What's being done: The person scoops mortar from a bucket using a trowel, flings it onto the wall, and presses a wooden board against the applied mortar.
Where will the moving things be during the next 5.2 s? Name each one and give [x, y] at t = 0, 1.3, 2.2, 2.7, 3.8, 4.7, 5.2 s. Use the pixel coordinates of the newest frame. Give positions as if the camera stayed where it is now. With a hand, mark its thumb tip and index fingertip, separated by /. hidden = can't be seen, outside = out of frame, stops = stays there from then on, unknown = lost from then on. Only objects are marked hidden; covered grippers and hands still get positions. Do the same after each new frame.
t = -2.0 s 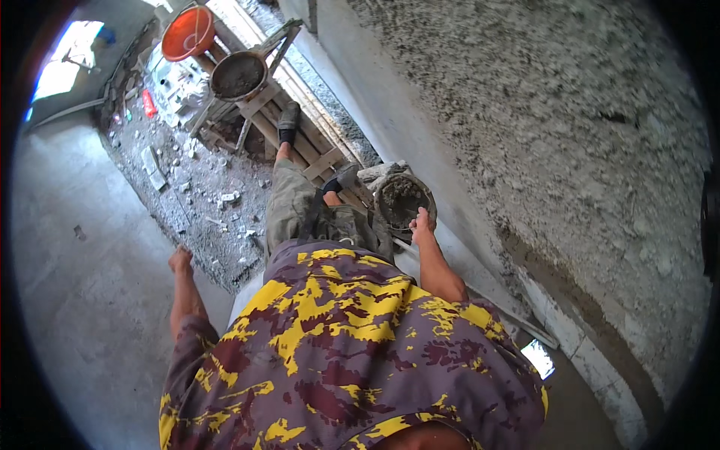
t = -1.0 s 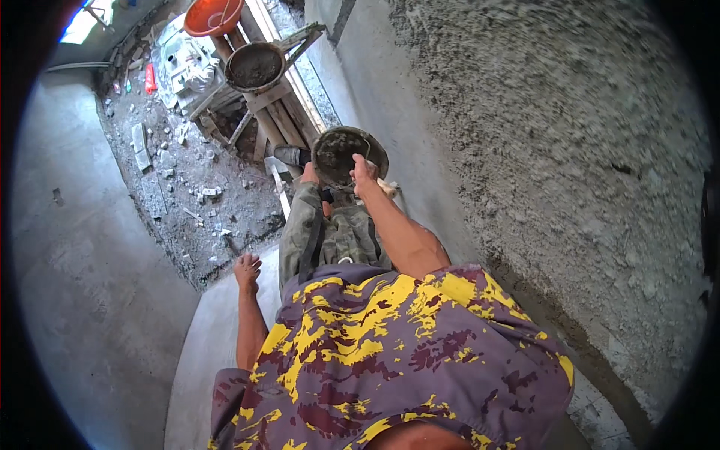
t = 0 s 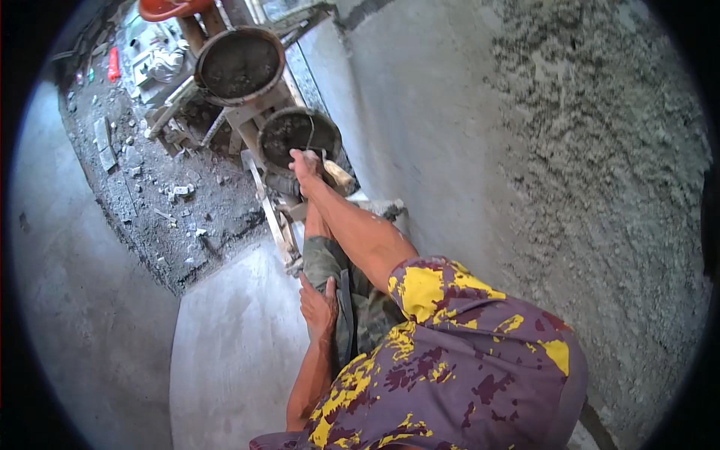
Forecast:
wooden-handled trowel: [332, 169] [330, 163] [330, 157] [341, 138] [310, 156] [318, 160] [333, 167]
left hand: [330, 279]/[300, 273] [342, 266]/[309, 262] [331, 263]/[316, 262] [339, 250]/[323, 246] [324, 265]/[309, 263] stops
right hand: [293, 147]/[295, 155] [394, 277]/[401, 274] [332, 169]/[345, 158] [343, 156]/[346, 151] [317, 163]/[319, 173] [330, 177]/[339, 175] [344, 183]/[351, 190]

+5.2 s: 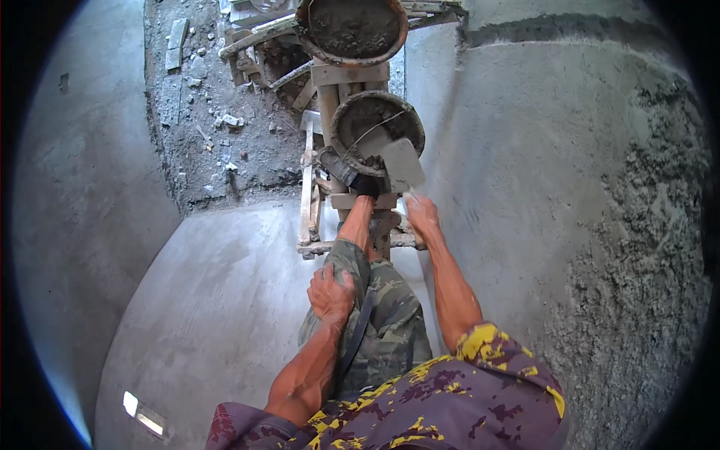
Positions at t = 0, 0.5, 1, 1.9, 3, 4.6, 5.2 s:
wooden-handled trowel: [406, 175] [398, 169] [414, 191] hidden [395, 151] hidden [426, 202]
left hand: [344, 271]/[330, 263] [347, 272]/[333, 263] [339, 259]/[322, 250] [311, 268]/[303, 254] [349, 271]/[334, 259] [274, 262]/[271, 252] [269, 176]/[260, 170]
right hand: [407, 195]/[410, 205] [394, 186]/[401, 189] [411, 211]/[424, 198] unknown

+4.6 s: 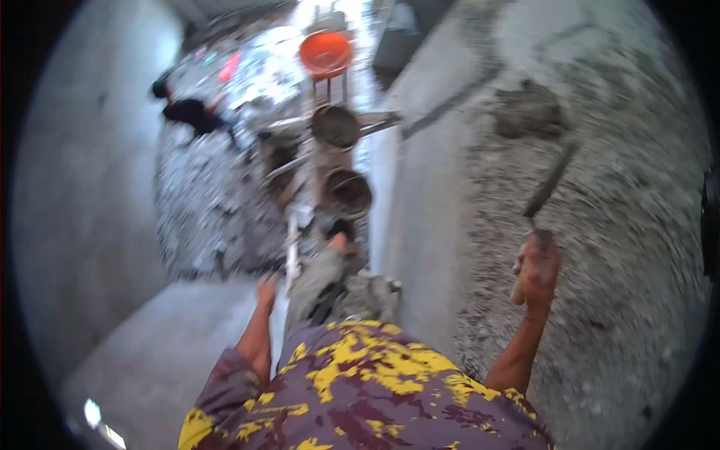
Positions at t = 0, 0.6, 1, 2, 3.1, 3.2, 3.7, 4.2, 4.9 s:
wooden-handled trowel: [541, 202] [369, 215] [347, 198] stops
black phone: [259, 135] [259, 135] [255, 139] [274, 259] hidden hidden hidden hidden hidden
left hand: [273, 273]/[270, 268] [273, 218]/[266, 216] [268, 138]/[253, 134] [279, 247]/[271, 241] [302, 291]/[307, 288] [304, 296]/[309, 292] [308, 295]/[313, 291] [306, 298]/[305, 291] [329, 284]/[317, 274]
right hand: [535, 231]/[526, 241] [379, 236]/[382, 238] [354, 209]/[358, 211] [366, 206]/[375, 203] [433, 272]/[432, 270] [431, 280]/[430, 279] [423, 277]/[418, 277] [414, 285]/[412, 281] [355, 197]/[363, 202]

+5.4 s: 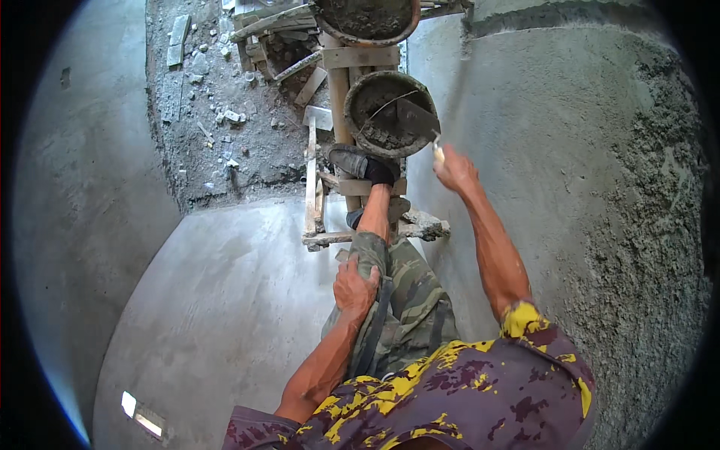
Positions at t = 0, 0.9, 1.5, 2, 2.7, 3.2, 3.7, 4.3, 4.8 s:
wooden-handled trowel: [425, 129] [425, 143] [408, 129] [441, 161] hidden [464, 157] [411, 135] [417, 145] [445, 174]
left hand: [373, 266]/[355, 253] [376, 265]/[359, 253] [372, 262]/[356, 249] [365, 249]/[344, 235] [315, 235]/[312, 229] [374, 233]/[351, 217] [373, 268]/[354, 256] [369, 264]/[350, 252] [353, 246]/[332, 231]
right hand: [443, 160]/[447, 153] [427, 156]/[433, 165] [406, 146]/[412, 148] [439, 186]/[448, 177] unknown

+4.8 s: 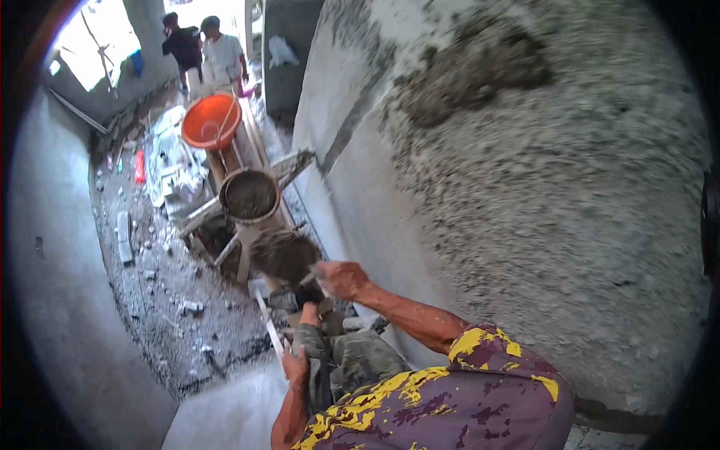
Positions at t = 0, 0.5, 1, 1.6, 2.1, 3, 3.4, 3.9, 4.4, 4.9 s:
wooden-handled trowel: [295, 261] [551, 93] [369, 265] [310, 257] [318, 264] [321, 271] [237, 344] [675, 226] [330, 272] [304, 261]
left hand: [301, 344]/[285, 342] [260, 343]/[254, 342] [306, 341]/[293, 340] [318, 350]/[304, 351] [317, 349]/[303, 349] [315, 345]/[301, 346] [287, 341]/[276, 341] [262, 343]/[260, 346] [314, 342]/[296, 341] [322, 353]/[308, 353]
right hand: [317, 278]/[320, 270] [558, 212]/[538, 194] [387, 284]/[392, 279] [316, 265]/[321, 265] [322, 268]/[330, 271] [334, 282]/[339, 278] [299, 348]/[300, 333] [628, 252]/[609, 249] [341, 278]/[345, 276] [304, 266]/[310, 267]

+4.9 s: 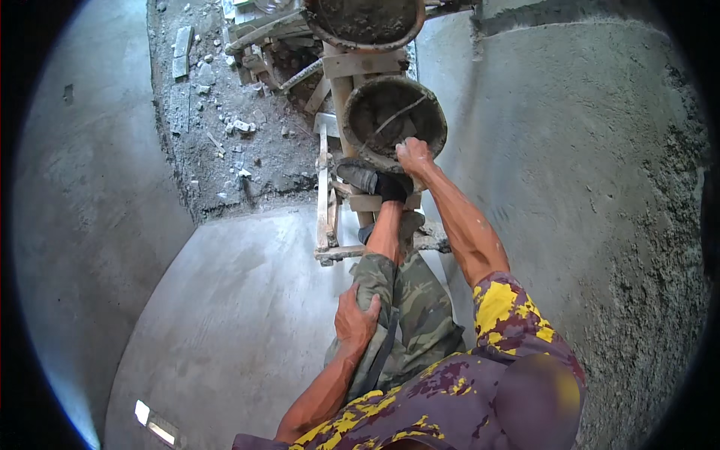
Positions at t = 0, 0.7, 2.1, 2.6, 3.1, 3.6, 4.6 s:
wooden-handled trowel: [403, 137] [454, 167] [451, 147] [383, 141] [395, 137] [404, 150] hidden
left hand: [375, 293]/[355, 281] [373, 276]/[351, 260] [377, 276]/[348, 257] [376, 291]/[350, 277] [370, 294]/[344, 279] [368, 295]/[343, 280] [271, 252]/[262, 236]
right hand: [401, 146]/[407, 148] [469, 211]/[479, 198] [465, 179]/[468, 173] [396, 147]/[396, 158] [390, 150]/[393, 161] [410, 174]/[413, 172] unknown

